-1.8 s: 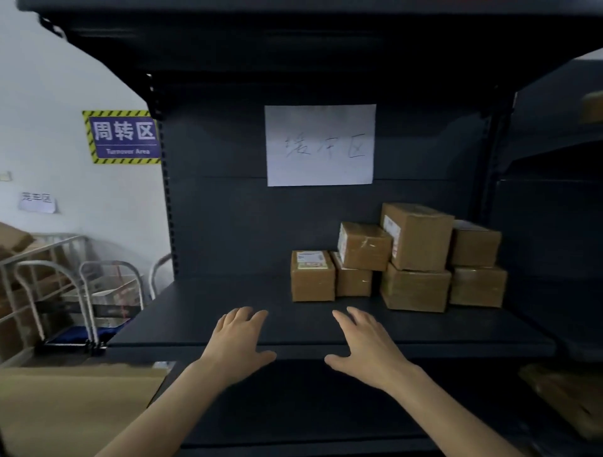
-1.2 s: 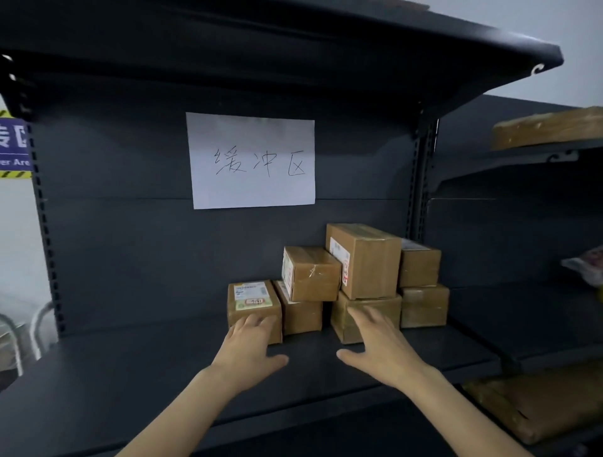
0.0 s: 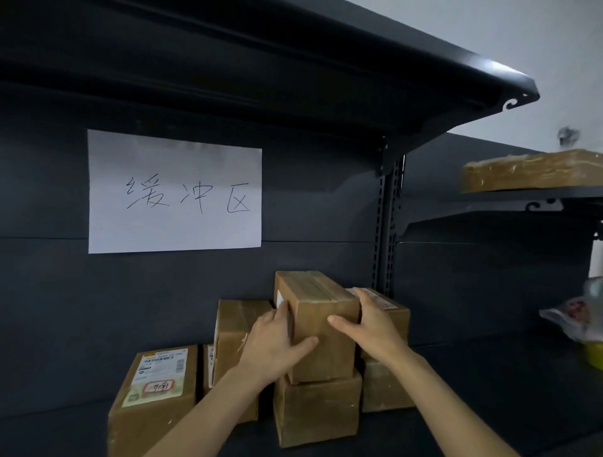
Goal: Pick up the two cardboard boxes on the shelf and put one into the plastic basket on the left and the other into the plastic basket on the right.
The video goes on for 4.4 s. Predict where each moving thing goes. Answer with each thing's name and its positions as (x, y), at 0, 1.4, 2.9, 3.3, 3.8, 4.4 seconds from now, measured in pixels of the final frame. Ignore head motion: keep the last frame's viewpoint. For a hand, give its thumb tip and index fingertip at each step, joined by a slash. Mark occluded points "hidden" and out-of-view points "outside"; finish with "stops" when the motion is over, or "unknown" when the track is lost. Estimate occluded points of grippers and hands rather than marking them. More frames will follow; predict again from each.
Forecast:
large cardboard box with white label: (317, 322) (340, 341) outside outside outside outside
left hand: (325, 336)/(298, 303) (302, 324)/(310, 337) outside outside outside (128, 390)/(123, 394)
right hand: (326, 316)/(349, 284) (380, 316)/(377, 315) outside/(78, 381) outside/(22, 439) (162, 427)/(173, 386) (182, 416)/(191, 393)

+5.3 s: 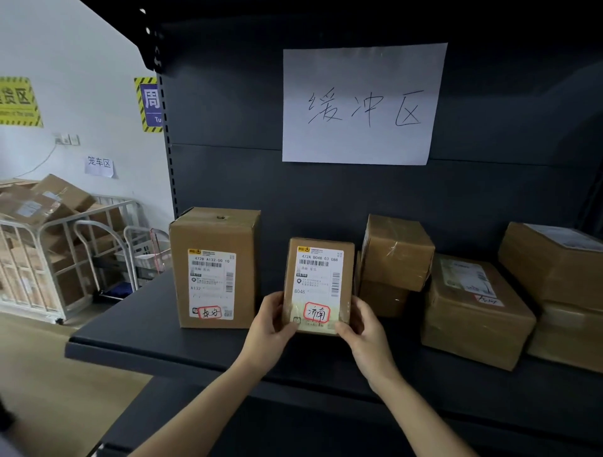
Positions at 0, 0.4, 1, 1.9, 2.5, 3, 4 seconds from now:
large cardboard box with white label: (216, 269) (216, 269) (218, 268) (219, 259) (211, 252) (134, 266) outside
medium cardboard box with white and green label: (318, 286) (311, 292) (289, 283) (290, 269) (293, 263) (240, 270) outside
left hand: (296, 323)/(290, 293) (287, 332)/(279, 297) (195, 310)/(163, 277) (197, 296)/(196, 267) (187, 293)/(183, 260) (100, 325)/(98, 281) outside
right hand: (331, 322)/(344, 293) (329, 328)/(339, 293) (302, 312)/(311, 282) (304, 296)/(313, 265) (309, 292)/(316, 259) (261, 300)/(260, 263) outside

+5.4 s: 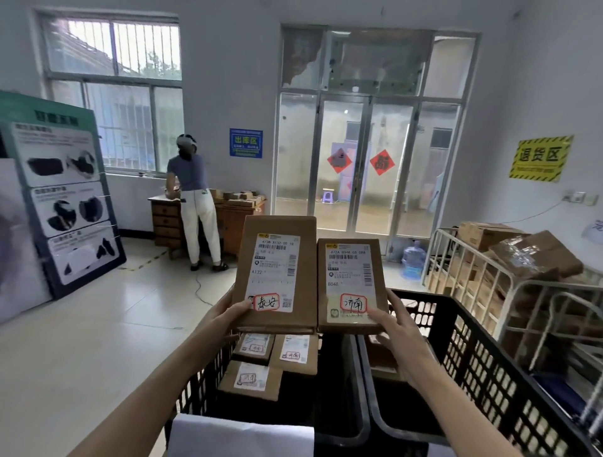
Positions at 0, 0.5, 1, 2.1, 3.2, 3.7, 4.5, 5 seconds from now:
large cardboard box with white label: (277, 274) (258, 273) (311, 271) (406, 324) (426, 410) (416, 429) (409, 439) (407, 437)
medium cardboard box with white and green label: (351, 285) (318, 280) (370, 283) (485, 313) (468, 321) (457, 323) (459, 329) (456, 332)
left hand: (255, 305)/(258, 282) (240, 294)/(241, 280) (292, 288)/(291, 272) (415, 337)/(398, 321) (440, 404)/(397, 389) (427, 418)/(384, 401) outside/(401, 400) outside/(398, 396)
right hand: (363, 308)/(375, 284) (324, 298)/(338, 281) (380, 301)/(387, 285) (502, 326)/(502, 314) (482, 335)/(486, 322) (474, 334)/(475, 323) (473, 341)/(475, 331) (474, 343)/(474, 333)

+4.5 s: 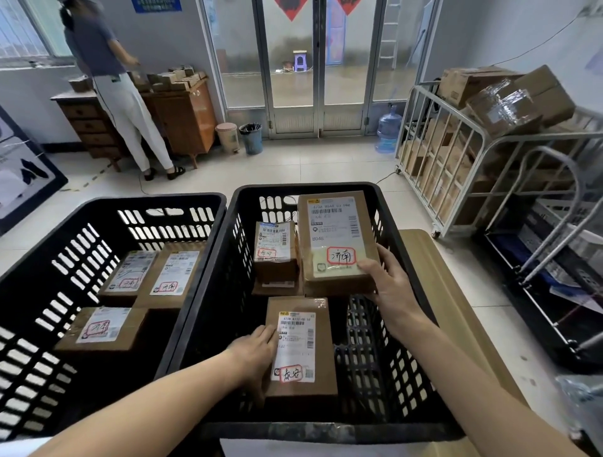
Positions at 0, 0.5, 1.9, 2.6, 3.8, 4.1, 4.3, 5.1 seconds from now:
large cardboard box with white label: (300, 353) (297, 352) (304, 324) stops
medium cardboard box with white and green label: (337, 242) (336, 245) (193, 244) (44, 263) (105, 255) (100, 256) (103, 257) (97, 259)
left hand: (266, 398)/(283, 323) (262, 396)/(281, 318) (174, 295)/(168, 242) (14, 305)/(26, 259) (55, 305)/(75, 283) (59, 306)/(79, 283) (63, 311)/(81, 287) (58, 315)/(73, 286)
right hand: (351, 259)/(362, 241) (354, 260)/(364, 242) (209, 264)/(233, 239) (64, 274)/(96, 258) (104, 260)/(140, 254) (96, 269)/(126, 249) (108, 283)/(124, 243) (106, 286)/(119, 242)

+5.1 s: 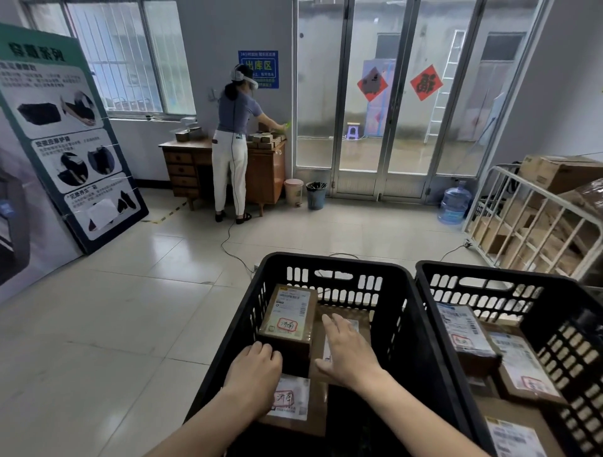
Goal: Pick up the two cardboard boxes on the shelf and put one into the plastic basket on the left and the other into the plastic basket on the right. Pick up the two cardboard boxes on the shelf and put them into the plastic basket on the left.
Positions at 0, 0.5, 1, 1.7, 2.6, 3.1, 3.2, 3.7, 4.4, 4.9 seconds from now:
left hand: (270, 382)/(278, 348) (347, 371)/(345, 321) (451, 425)/(449, 356) unknown
right hand: (314, 355)/(322, 307) (387, 376)/(395, 315) outside/(568, 399) unknown

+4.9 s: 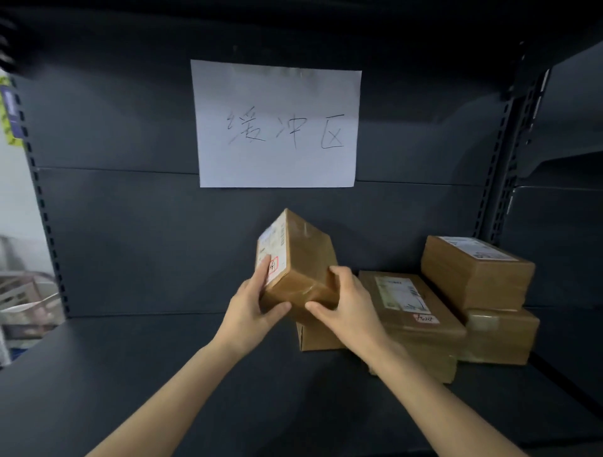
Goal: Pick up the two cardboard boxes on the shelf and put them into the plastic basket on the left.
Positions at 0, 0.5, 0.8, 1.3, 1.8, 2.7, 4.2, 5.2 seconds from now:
small taped cardboard box: (296, 264) (218, 320) (212, 333) (211, 334) (211, 334) (211, 334) (218, 325) outside
smallest cardboard box with pen-marked label: (318, 336) (318, 336) (318, 336) (318, 336) (321, 309) (286, 329) (282, 320) (126, 381)
left hand: (288, 303)/(266, 252) (206, 344)/(200, 304) (204, 351)/(192, 307) (303, 341)/(294, 297) (325, 341)/(312, 307) (216, 399)/(201, 368) (195, 357)/(207, 320) outside
right hand: (306, 300)/(328, 261) (223, 354)/(233, 330) (221, 361)/(232, 333) (310, 323)/(325, 289) (326, 326)/(352, 297) (292, 351)/(319, 308) (294, 336)/(299, 306) (149, 407)/(154, 355)

